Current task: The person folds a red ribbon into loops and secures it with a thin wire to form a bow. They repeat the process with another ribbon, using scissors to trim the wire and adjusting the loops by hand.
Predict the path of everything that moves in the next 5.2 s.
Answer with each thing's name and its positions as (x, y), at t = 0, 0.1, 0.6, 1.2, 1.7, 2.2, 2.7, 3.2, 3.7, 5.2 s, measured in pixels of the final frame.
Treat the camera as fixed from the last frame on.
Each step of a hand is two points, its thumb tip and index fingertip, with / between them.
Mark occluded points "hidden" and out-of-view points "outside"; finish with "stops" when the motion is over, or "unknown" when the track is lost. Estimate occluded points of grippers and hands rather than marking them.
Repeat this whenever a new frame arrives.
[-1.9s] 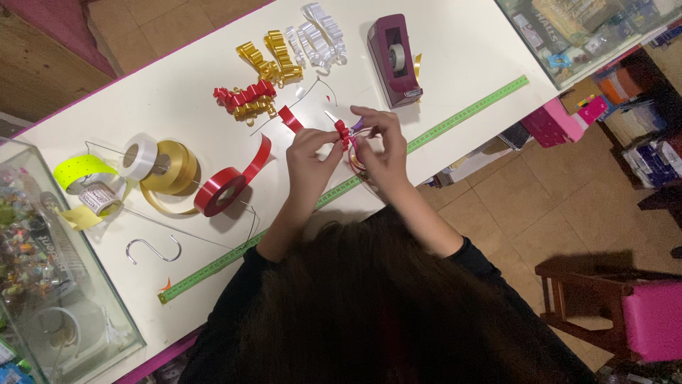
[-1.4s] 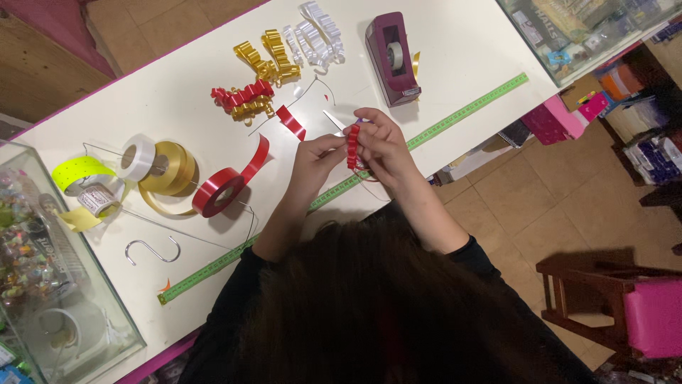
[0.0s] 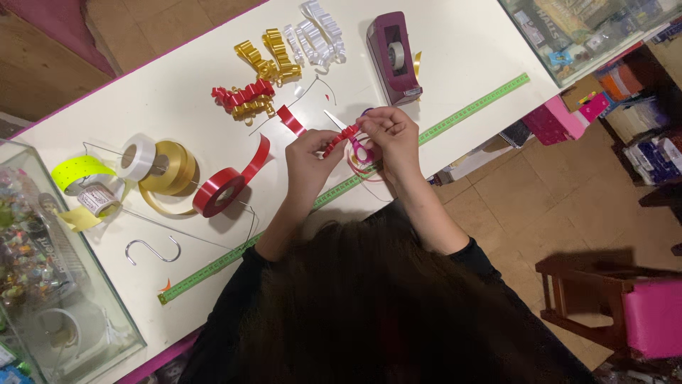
small red ribbon bow: (341, 138) (336, 134) (324, 116) (332, 74) stops
long thin red ribbon strip: (361, 171) (361, 171) (361, 171) (364, 179) (352, 196) (367, 114) (414, 104) (366, 115) (334, 132) (318, 164)
left hand: (344, 143)/(341, 135) (344, 141)/(335, 129) (330, 135)/(319, 115) (346, 145)/(338, 139) (343, 147)/(343, 144) (318, 132)/(318, 124) (314, 131)/(315, 125) (328, 138)/(313, 104) (343, 143)/(354, 122) (329, 127)/(336, 120)
right hand: (362, 123)/(370, 112) (358, 126)/(363, 114) (334, 139)/(329, 127) (350, 103)/(344, 90) (354, 145)/(344, 141) (464, 88)/(449, 77) (517, 79)/(510, 73) (409, 114)/(423, 92) (355, 121)/(368, 109) (350, 121)/(356, 101)

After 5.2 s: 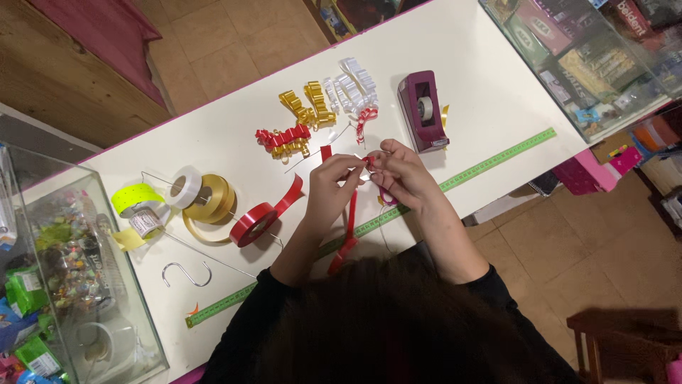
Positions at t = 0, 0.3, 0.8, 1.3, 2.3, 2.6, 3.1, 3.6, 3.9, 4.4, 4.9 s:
long thin red ribbon strip: (352, 211) (350, 211) (341, 220) (350, 217) (352, 220) (353, 220) (371, 212) (365, 217) (361, 213) stops
left hand: (359, 170)/(366, 164) (364, 172)/(364, 166) (360, 177)/(362, 172) (359, 180)/(361, 169) (364, 180)/(366, 178) (364, 179)/(368, 176) (364, 180)/(369, 179) (359, 181)/(364, 182) (357, 178)/(361, 176) (363, 182)/(366, 178) (360, 177)/(365, 170)
right hand: (379, 165)/(384, 148) (372, 166)/(387, 149) (382, 152)/(378, 152) (369, 175)/(365, 168) (369, 179)/(379, 159) (372, 177)/(392, 159) (371, 170)/(393, 170) (365, 184)/(384, 196) (371, 172)/(389, 187) (372, 185)/(370, 182) (375, 179)/(373, 176)

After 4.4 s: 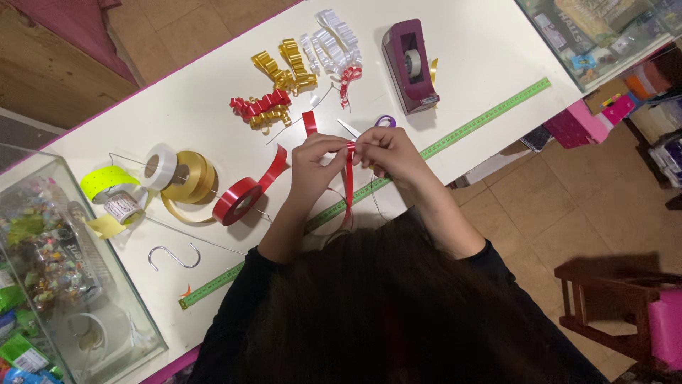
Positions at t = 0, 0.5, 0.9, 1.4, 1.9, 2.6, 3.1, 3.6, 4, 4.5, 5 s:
long thin red ribbon strip: (350, 185) (347, 181) (339, 179) (340, 182) (336, 180) (346, 180) (347, 180) (347, 182) (355, 180) stops
right hand: (357, 152)/(354, 149) (361, 145)/(358, 143) (361, 144)/(357, 140) (363, 139)/(359, 133) (364, 139)/(360, 138) (352, 144)/(367, 146) (353, 143)/(359, 151) (359, 149)/(355, 148) (361, 147)/(357, 143) stops

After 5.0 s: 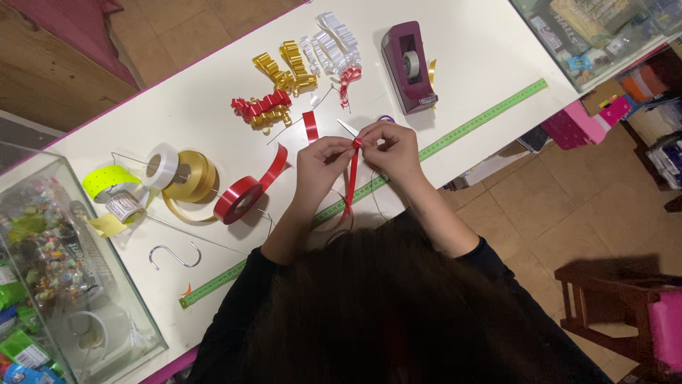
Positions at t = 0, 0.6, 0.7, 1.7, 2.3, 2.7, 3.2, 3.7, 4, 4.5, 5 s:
long thin red ribbon strip: (353, 178) (353, 181) (355, 181) (350, 180) (352, 179) (363, 176) (362, 176) (361, 177) (362, 176) (365, 168) (357, 167)
right hand: (363, 147)/(361, 144) (360, 150)/(357, 147) (360, 151)/(357, 148) (357, 145)/(370, 132) (356, 147)/(363, 133) (353, 146)/(359, 126) (353, 148)/(359, 132) (356, 143)/(363, 132) (354, 146)/(361, 131) (355, 146)/(360, 132) (353, 149)/(356, 138)

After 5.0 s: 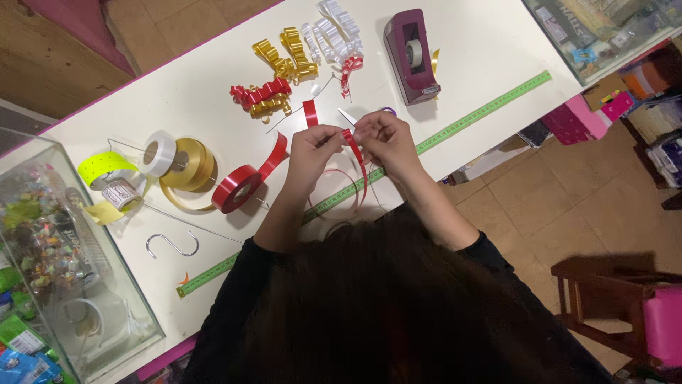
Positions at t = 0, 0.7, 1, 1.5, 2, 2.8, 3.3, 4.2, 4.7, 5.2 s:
long thin red ribbon strip: (358, 159) (360, 161) (355, 160) (353, 161) (352, 156) (357, 140) stops
left hand: (345, 135)/(348, 133) (351, 140)/(354, 132) (343, 135)/(346, 129) (343, 134)/(346, 125) (346, 138)/(344, 131) (352, 142)/(350, 134) (353, 143)/(351, 136) (356, 146)/(351, 137) (352, 144)/(345, 135) (353, 140)/(350, 133)
right hand: (354, 140)/(358, 129) (358, 138)/(363, 125) (352, 142)/(359, 126) (355, 146)/(358, 132) (358, 142)/(350, 143) (361, 133)/(373, 122) stops

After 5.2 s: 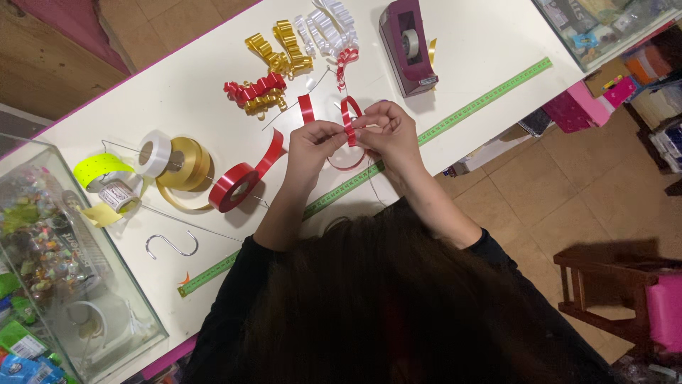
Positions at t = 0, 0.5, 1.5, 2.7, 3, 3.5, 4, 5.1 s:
right hand: (353, 136)/(366, 112) (354, 129)/(371, 111) (360, 121)/(364, 110) (351, 134)/(350, 122) (352, 136)/(355, 122) (352, 139)/(354, 122) (353, 136)/(358, 125) (356, 128)/(361, 118)

